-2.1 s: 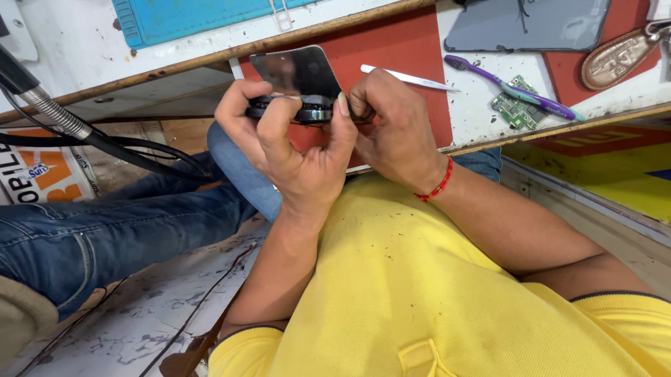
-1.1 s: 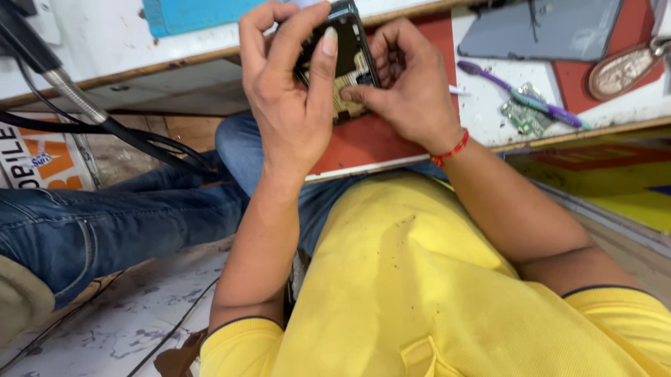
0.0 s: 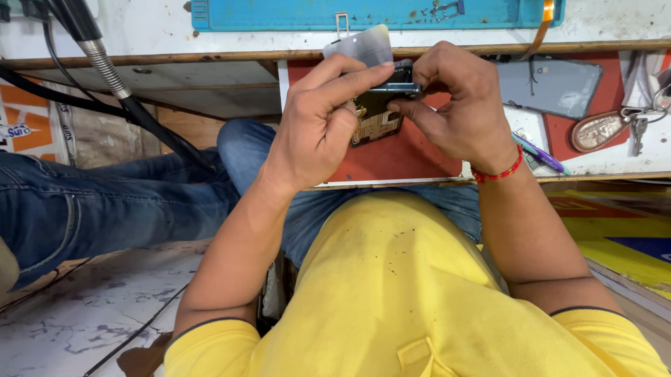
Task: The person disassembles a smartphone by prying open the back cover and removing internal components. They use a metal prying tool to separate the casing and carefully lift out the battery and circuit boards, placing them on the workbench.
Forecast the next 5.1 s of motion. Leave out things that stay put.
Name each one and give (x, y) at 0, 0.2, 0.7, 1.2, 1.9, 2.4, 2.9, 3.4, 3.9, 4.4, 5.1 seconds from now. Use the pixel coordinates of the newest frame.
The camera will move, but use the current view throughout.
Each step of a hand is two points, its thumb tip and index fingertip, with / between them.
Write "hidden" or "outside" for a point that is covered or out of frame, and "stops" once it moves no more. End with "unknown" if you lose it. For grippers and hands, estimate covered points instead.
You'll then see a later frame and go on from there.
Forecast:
opened smartphone with loose metal backing: (377, 107) (376, 109) (361, 101) (361, 99) (361, 106) (361, 105) (361, 100) (362, 102) (362, 102) (358, 99) (363, 101)
black plastic motherboard cover: (380, 96) (378, 98) (359, 75) (347, 62) (339, 64) (343, 62) (350, 58) (345, 64) (350, 60) (354, 59) (359, 55)
left hand: (340, 112)/(384, 76) (336, 110)/(379, 76) (328, 90)/(366, 41) (340, 94)/(356, 28) (339, 86)/(353, 29) (340, 87)/(350, 27) (339, 91)/(352, 27) (338, 98)/(345, 41) (339, 90)/(343, 33) (340, 89)/(344, 37) (348, 87)/(349, 37)
right hand: (395, 108)/(421, 89) (397, 105)/(417, 80) (379, 103)/(372, 84) (377, 80)/(368, 69) (368, 76)/(380, 64) (369, 70)/(373, 62) (367, 80)/(374, 67) (384, 75)/(362, 49) (383, 68)/(366, 50) (362, 104)/(364, 97) (358, 93)/(357, 83)

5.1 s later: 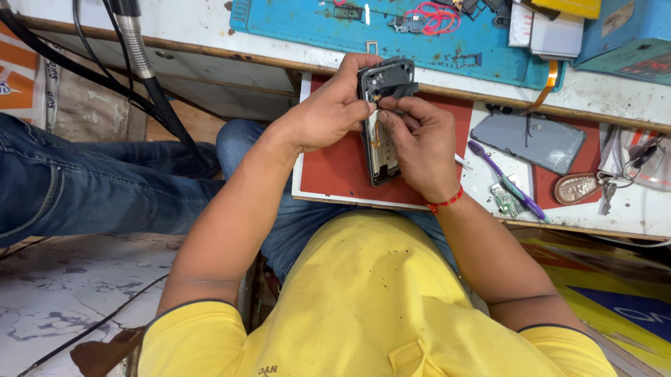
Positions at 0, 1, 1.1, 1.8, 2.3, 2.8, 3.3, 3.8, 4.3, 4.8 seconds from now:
opened smartphone with loose metal backing: (383, 124) (392, 125) (394, 125) (393, 134) (395, 144) (402, 147) (398, 150) (396, 148) (398, 149) (400, 144)
black plastic motherboard cover: (388, 82) (395, 96) (397, 96) (406, 103) (410, 121) (411, 124) (411, 123) (405, 112) (394, 110) (383, 90)
left hand: (371, 107)/(380, 63) (370, 118)/(397, 72) (373, 120)/(398, 76) (393, 101)/(385, 99) (399, 119)/(380, 113) (410, 121)/(394, 111) (407, 121)/(394, 112) (389, 100)/(384, 103) (371, 97)/(368, 100) (371, 106)/(357, 87)
right hand: (381, 115)/(381, 106) (416, 107)/(418, 72) (422, 108)/(425, 73) (419, 128)/(434, 103) (416, 142)/(435, 126) (424, 153)/(442, 132) (420, 150)/(440, 140) (420, 144)/(432, 140) (416, 141)/(439, 129) (417, 133)/(438, 120)

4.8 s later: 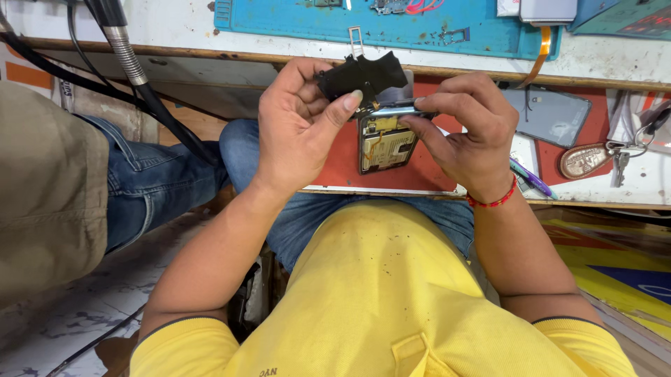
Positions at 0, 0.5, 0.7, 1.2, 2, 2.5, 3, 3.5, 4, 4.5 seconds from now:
opened smartphone with loose metal backing: (388, 131) (395, 133) (392, 130) (397, 134) (391, 130) (362, 115) (336, 123) (342, 121) (347, 123) (359, 112)
black plastic motherboard cover: (363, 78) (366, 64) (369, 61) outside hidden hidden hidden hidden hidden (269, 26)
left hand: (352, 96)/(337, 77) (360, 84)/(345, 63) (360, 86)/(346, 66) (262, 30)/(262, 8) (404, 135)/(393, 110) (394, 107)/(347, 100) (372, 113)/(322, 118) (375, 117)/(329, 119) (380, 115)/(328, 119) (394, 102)/(340, 98)
right hand: (405, 118)/(424, 103) (391, 118)/(427, 98) (392, 113)/(414, 97) (414, 112)/(415, 91) (400, 140)/(426, 123) (380, 117)/(395, 106) (363, 128)/(383, 120) (365, 130)/(382, 123) (378, 144)/(397, 140) (375, 136)/(403, 120)

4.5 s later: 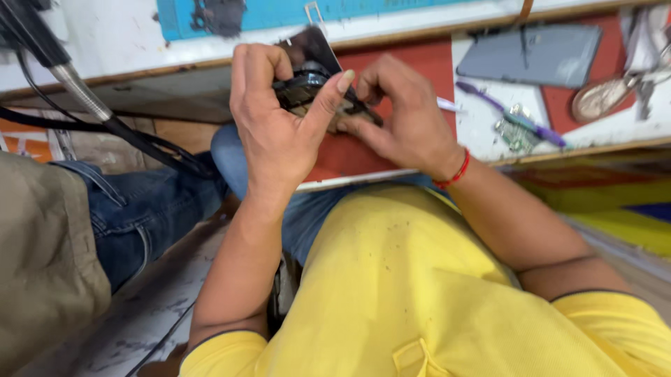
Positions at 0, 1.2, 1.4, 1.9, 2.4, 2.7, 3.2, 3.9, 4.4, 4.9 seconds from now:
opened smartphone with loose metal backing: (315, 92) (336, 84) (340, 89) (333, 93) (322, 89) (319, 93) (314, 88) (291, 80) (301, 89) (306, 105)
left hand: (346, 75)/(285, 83) (360, 83)/(318, 68) (364, 90)/(323, 73) (357, 88)/(316, 72) (346, 79)/(301, 68) (335, 79)/(289, 76) (334, 83)/(287, 83) (276, 71)/(265, 57) (267, 85)/(283, 53) (288, 151)/(279, 78)
right hand: (343, 114)/(367, 91) (354, 101)/(372, 90) (359, 99)/(377, 98) (361, 109)/(382, 105) (358, 123)/(382, 109) (357, 120)/(383, 112) (350, 115)/(386, 108) (321, 137)/(345, 64) (321, 127)/(329, 63) (328, 157)/(335, 80)

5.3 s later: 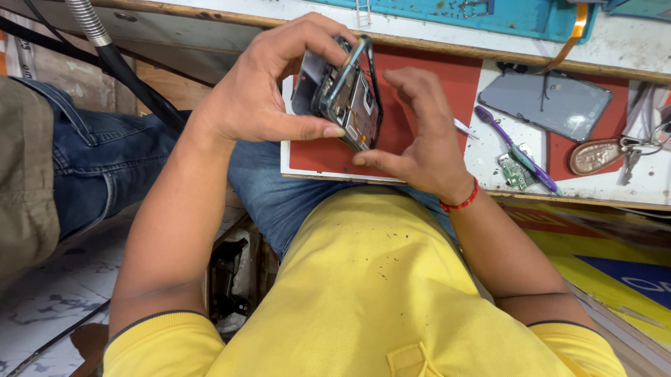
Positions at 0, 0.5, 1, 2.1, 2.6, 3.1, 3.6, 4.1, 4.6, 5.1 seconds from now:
opened smartphone with loose metal backing: (346, 94) (382, 87) (400, 99) (392, 98) (397, 100) (385, 105) (381, 100) (379, 96) (373, 98) (370, 98)
left hand: (336, 134)/(339, 69) (400, 72)/(372, 29) unknown
right hand: (354, 160)/(386, 78) (405, 130)/(425, 110) (429, 102)/(418, 112) (418, 112)/(409, 118) (401, 136)/(398, 137) (397, 150)/(393, 161) (382, 152)/(400, 76) (384, 139)/(395, 75) (384, 133)/(390, 58) (394, 152)/(389, 126)

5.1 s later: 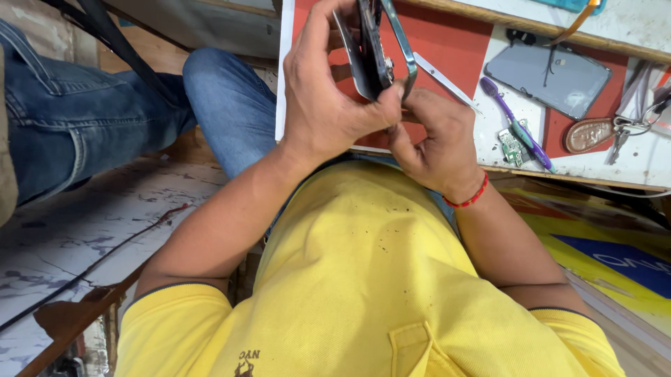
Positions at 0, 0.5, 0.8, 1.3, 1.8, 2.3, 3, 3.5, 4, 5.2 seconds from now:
opened smartphone with loose metal backing: (375, 61) (383, 61) (390, 62) (399, 58) (408, 57) (408, 53) (402, 51) (401, 56) (380, 43) (387, 58)
left hand: (401, 92)/(351, 10) (419, 79)/(361, 11) (421, 71)/(365, 27) (425, 60)/(374, 29) (434, 61)/(380, 32) (434, 56)/(374, 28) (424, 47)/(377, 10) (425, 67)/(374, 4) (399, 28)/outside (400, 37)/(369, 23)
right hand: (395, 124)/(392, 95) (392, 101)/(406, 72) (399, 98)/(410, 76) (408, 115)/(402, 86) (414, 105)/(410, 98) (413, 102)/(411, 96) (404, 117)/(400, 104) (406, 116)/(404, 107) (398, 124)/(398, 106) (400, 115)/(401, 83)

